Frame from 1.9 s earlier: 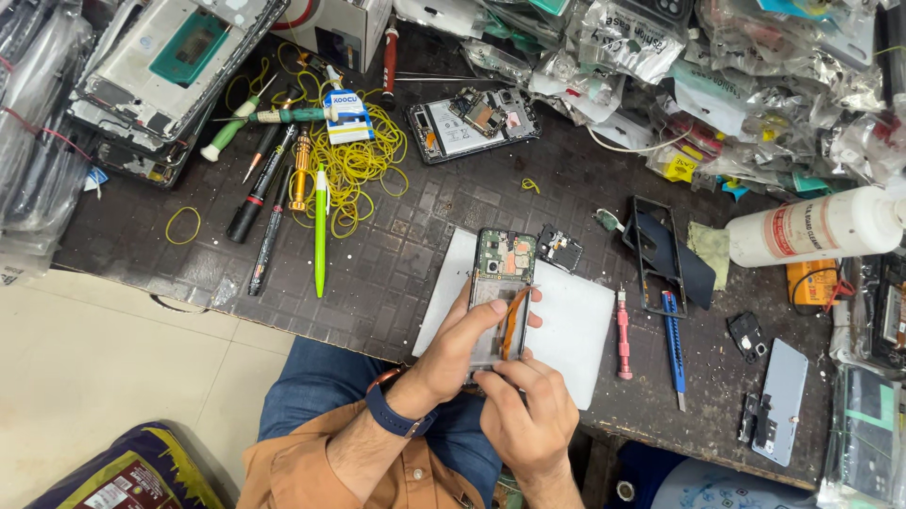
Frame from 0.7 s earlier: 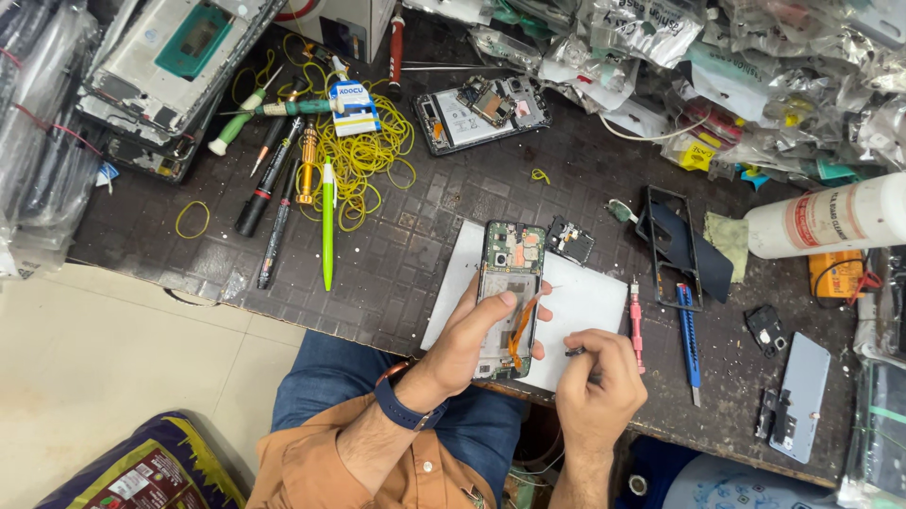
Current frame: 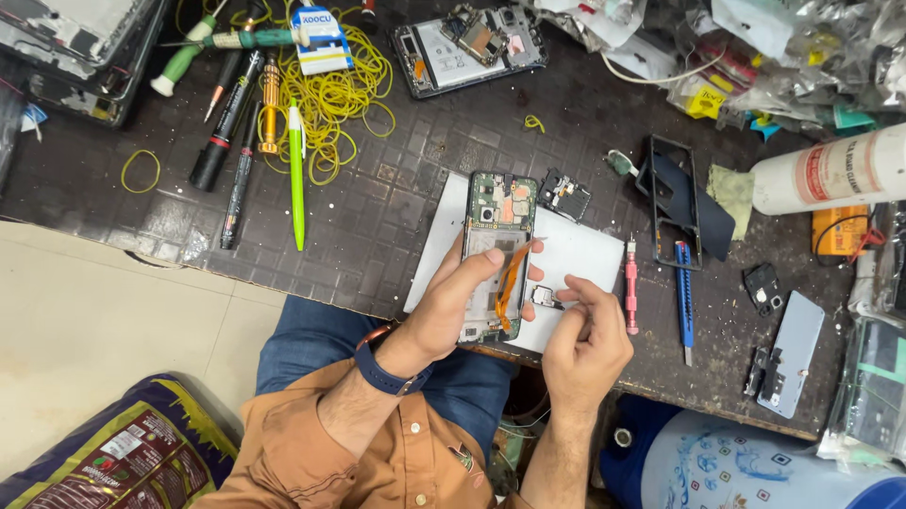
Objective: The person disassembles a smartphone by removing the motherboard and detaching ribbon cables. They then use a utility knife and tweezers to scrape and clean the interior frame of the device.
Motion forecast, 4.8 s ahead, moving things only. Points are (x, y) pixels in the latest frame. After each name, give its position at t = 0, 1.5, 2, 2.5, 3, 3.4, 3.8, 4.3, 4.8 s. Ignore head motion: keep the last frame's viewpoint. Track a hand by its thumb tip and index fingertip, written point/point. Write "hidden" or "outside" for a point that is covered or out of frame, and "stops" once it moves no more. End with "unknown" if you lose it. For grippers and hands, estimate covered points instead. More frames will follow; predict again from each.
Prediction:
small silver speaker module: (546, 297) (548, 272) stops
green motherboard: (501, 201) (494, 195) (497, 200) (493, 200) (491, 199) (491, 198) (492, 197) (499, 204) (482, 198)
orange ribbon cable: (510, 286) (506, 280) (506, 282) (509, 282) (504, 282) (503, 278) (505, 283) (513, 287) (509, 265)
right hand: (581, 307)/(572, 280) (517, 333)/(524, 327) (506, 328)/(510, 317) (506, 324)/(508, 323) (504, 332)/(501, 328) (525, 333)/(525, 327) (485, 348)/(497, 328) (485, 348)/(488, 325) (491, 347)/(505, 314)

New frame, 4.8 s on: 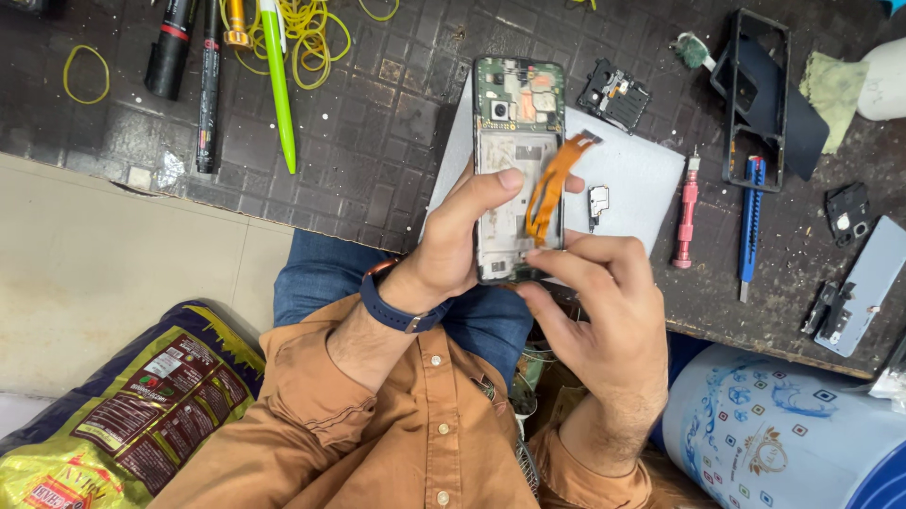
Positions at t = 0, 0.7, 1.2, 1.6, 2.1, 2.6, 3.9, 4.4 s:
smartphone frame with cracked screen: (518, 170) (534, 174) (555, 184) (539, 184) stops
green motherboard: (520, 95) (546, 100) (580, 122) (550, 115) (552, 121) stops
orange ribbon cable: (549, 188) (553, 210) (550, 238) (547, 222) (546, 223) (540, 235) (553, 219) (554, 223)
small charging board with antenna wire: (531, 271) (534, 282) (535, 293) (529, 292) (533, 295) hidden (561, 280) (629, 245)
left hand: (510, 172)/(562, 133) (532, 189)/(579, 145) (555, 215)/(585, 166) (533, 184)/(582, 164) (533, 182)/(581, 168) (532, 175)/(578, 167) (541, 180)/(578, 166) (544, 187)/(584, 160)
right hand: (520, 287)/(539, 252) (590, 244)/(618, 204) (581, 231)/(596, 216) (542, 299)/(567, 275) (517, 309)/(549, 273) (518, 311)/(521, 278) (551, 288)/(574, 264) (640, 243)/(648, 237)

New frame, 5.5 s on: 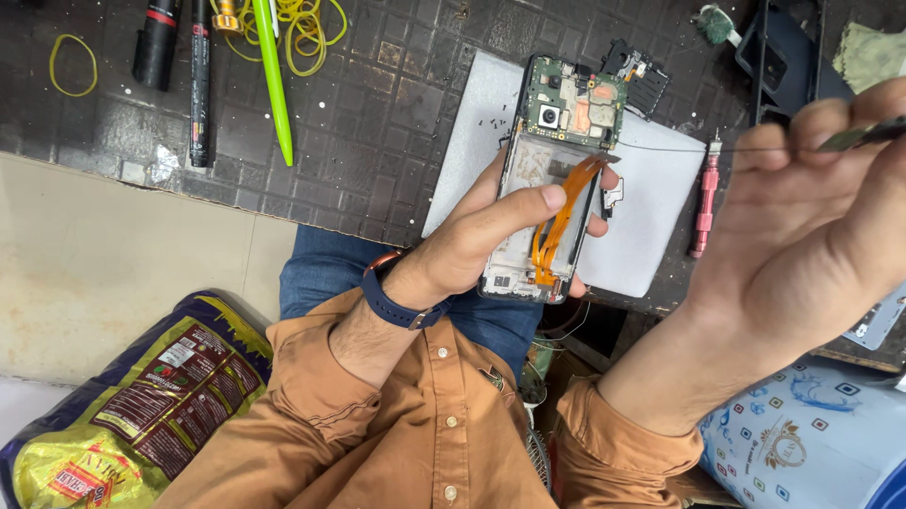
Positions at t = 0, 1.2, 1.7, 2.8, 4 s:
green motherboard: (573, 105) (611, 127) (697, 99) (652, 122) (652, 122)
orange ribbon cable: (561, 218) (564, 223) (556, 213) (556, 213) (669, 287)
small charging board with antenna wire: (864, 136) hidden (704, 137) (664, 148) (664, 148)
left hand: (555, 196)/(597, 140) (564, 199)/(601, 135) (552, 193)/(591, 129) (537, 173)/(598, 158) (548, 175)/(607, 167)
right hand: (817, 169)/(809, 158) (671, 125)/(666, 104) (743, 108)/(729, 110) (621, 213)/(653, 175) (635, 272)/(649, 267)

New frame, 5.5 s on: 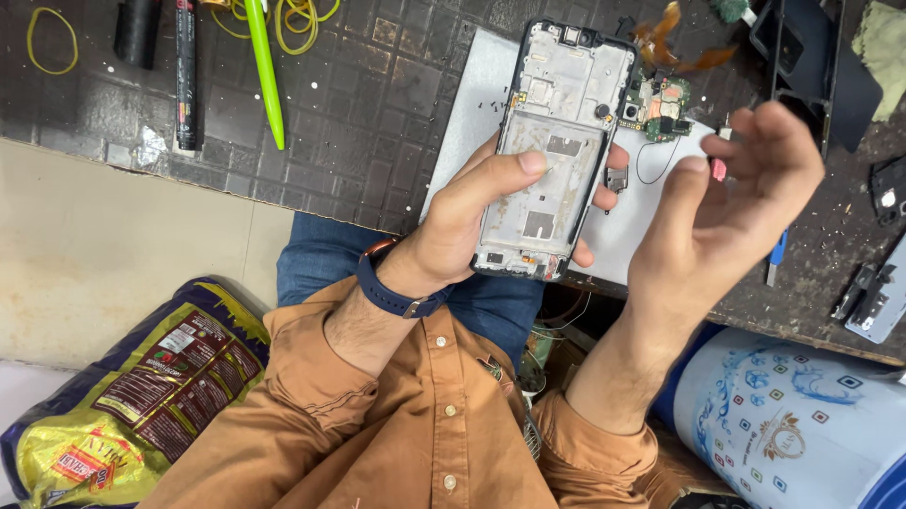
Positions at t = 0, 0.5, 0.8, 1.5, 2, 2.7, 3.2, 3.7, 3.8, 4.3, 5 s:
orange ribbon cable: (674, 51) (701, 51) stops
tiny flex connector piece: (529, 260) (530, 259) (531, 262) (530, 258) (532, 257) (612, 260) (646, 176) hidden hidden hidden hidden
left hand: (534, 154)/(600, 128) (538, 156)/(597, 136) (536, 158)/(596, 138) (537, 160)/(596, 136) (537, 155)/(597, 135) (539, 153)/(597, 128) (533, 152)/(596, 127) (529, 149)/(589, 119) (529, 149)/(587, 118) (531, 148)/(588, 119) (540, 155)/(610, 145)
right hand: (695, 165)/(754, 125) (546, 277)/(570, 257) (538, 272)/(554, 255) (541, 260)/(558, 255) (545, 255)/(558, 259) (614, 264)/(621, 265) (666, 178)/(664, 184) (661, 156)/(656, 145) (668, 171)/(669, 159) (623, 256)/(630, 260) (595, 276)/(606, 276)

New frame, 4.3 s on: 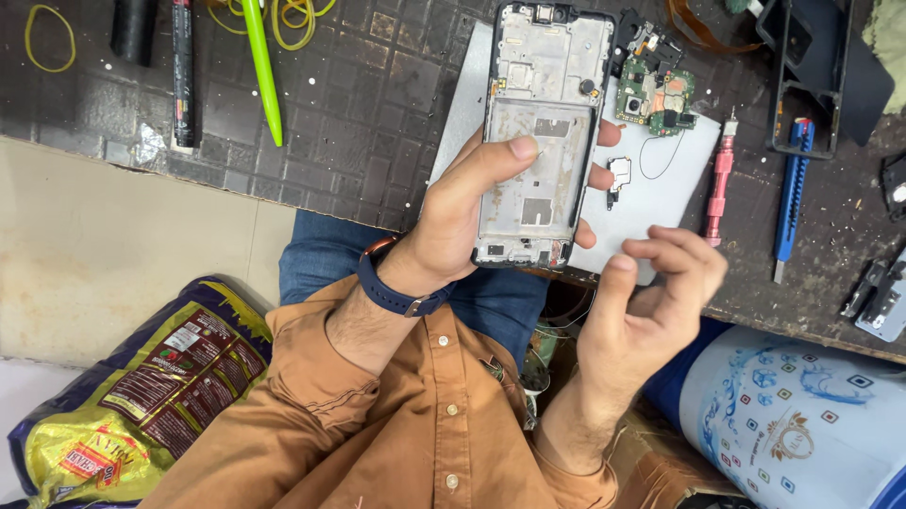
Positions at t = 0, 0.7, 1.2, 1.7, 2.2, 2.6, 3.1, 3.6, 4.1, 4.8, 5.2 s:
smartphone frame with cracked screen: (545, 136) (564, 142) (561, 141) (560, 140) (561, 140) (564, 141) (586, 175) (644, 166) (644, 173) (641, 174) (636, 180)
left hand: (525, 139)/(585, 108) (533, 146)/(607, 134) (537, 147)/(603, 134) (536, 145)/(603, 136) (509, 117)/(600, 126) (499, 117)/(596, 125) (569, 191)/(589, 110) (587, 193)/(591, 129) (580, 179)/(601, 141) (584, 184)/(601, 141) (587, 189)/(605, 140)
right hand: (622, 249)/(629, 253) (594, 269)/(605, 269) (550, 273)/(585, 259) (546, 270)/(571, 256) (542, 266)/(567, 252) (547, 265)/(569, 255) (561, 313)/(604, 264) (597, 294)/(614, 277) (591, 281)/(604, 266) (596, 284)/(607, 266) (607, 294)/(613, 275)

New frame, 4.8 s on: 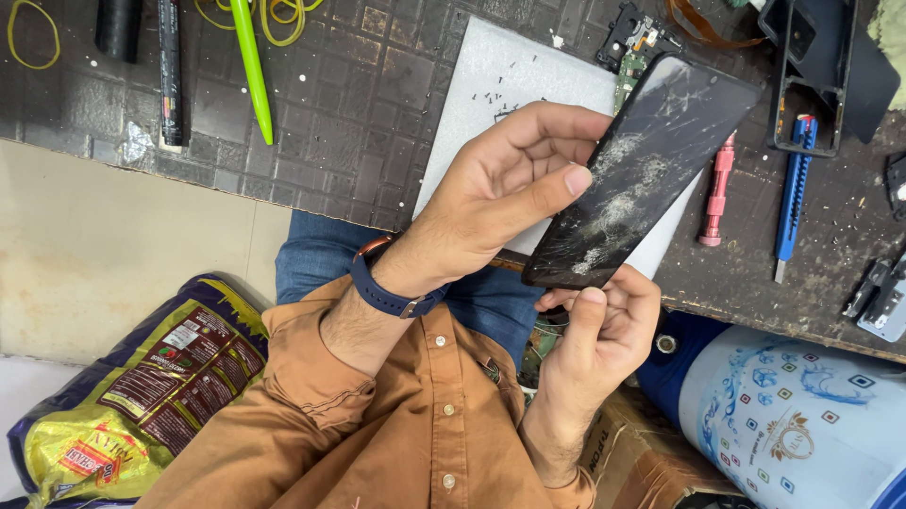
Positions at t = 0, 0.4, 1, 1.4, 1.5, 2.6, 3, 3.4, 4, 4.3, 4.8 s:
smartphone frame with cracked screen: (640, 173) (634, 178) (619, 187) (623, 186) (644, 186) (632, 156) (634, 157) (638, 152) (632, 140) (624, 139) (660, 133)
left hand: (580, 183)/(599, 138) (584, 188)/(603, 137) (584, 200)/(599, 140) (583, 196)/(599, 134) (581, 188)/(598, 130) (552, 170)/(583, 101) (554, 171)/(585, 100) (557, 167)/(580, 94) (566, 196)/(583, 85) (566, 202)/(570, 78) (565, 200)/(573, 84)
right hand: (593, 283)/(605, 265) (604, 294)/(610, 275) (604, 296)/(599, 272) (615, 305)/(614, 281) (627, 321)/(636, 291) (622, 252)/(621, 256) (629, 254)/(628, 256) (644, 253)/(635, 250) (667, 240)/(647, 241) (672, 237)/(645, 239) (673, 259)/(654, 248)

